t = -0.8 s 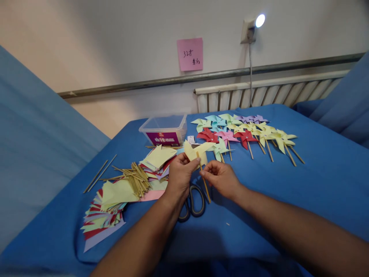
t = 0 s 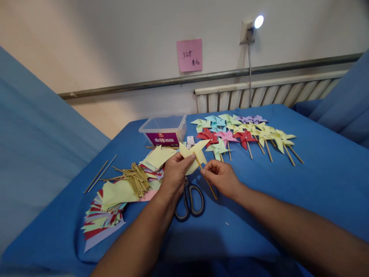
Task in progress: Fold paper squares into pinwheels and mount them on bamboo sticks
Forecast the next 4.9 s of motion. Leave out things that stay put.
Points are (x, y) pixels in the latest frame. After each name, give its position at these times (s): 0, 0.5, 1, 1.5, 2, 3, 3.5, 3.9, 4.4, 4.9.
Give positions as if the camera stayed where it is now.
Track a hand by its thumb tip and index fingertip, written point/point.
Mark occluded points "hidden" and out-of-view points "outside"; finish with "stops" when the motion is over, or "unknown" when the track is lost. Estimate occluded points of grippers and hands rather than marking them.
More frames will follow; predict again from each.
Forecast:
yellow paper pinwheel on a bamboo stick: (194, 155) (194, 155) (192, 154) (199, 155) (196, 154) (200, 160) stops
left hand: (197, 155)/(195, 152) (198, 156)/(196, 155) (195, 154)/(193, 154) (183, 146)/(187, 148) (197, 153)/(195, 155) (202, 158)/(201, 157) stops
right hand: (200, 171)/(206, 175) (201, 172)/(206, 177) (200, 172)/(205, 177) (203, 166)/(206, 172) (199, 169)/(201, 175) (201, 169)/(206, 165) (203, 167)/(207, 165) (203, 168)/(207, 165) (203, 170)/(206, 163) (207, 164)/(206, 161)

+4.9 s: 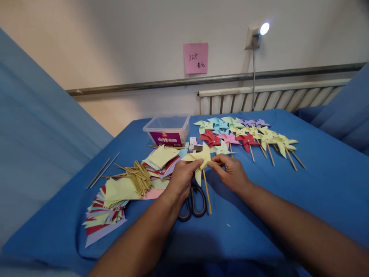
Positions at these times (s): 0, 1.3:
left hand: (205, 159)/(205, 157) (212, 164)/(209, 165)

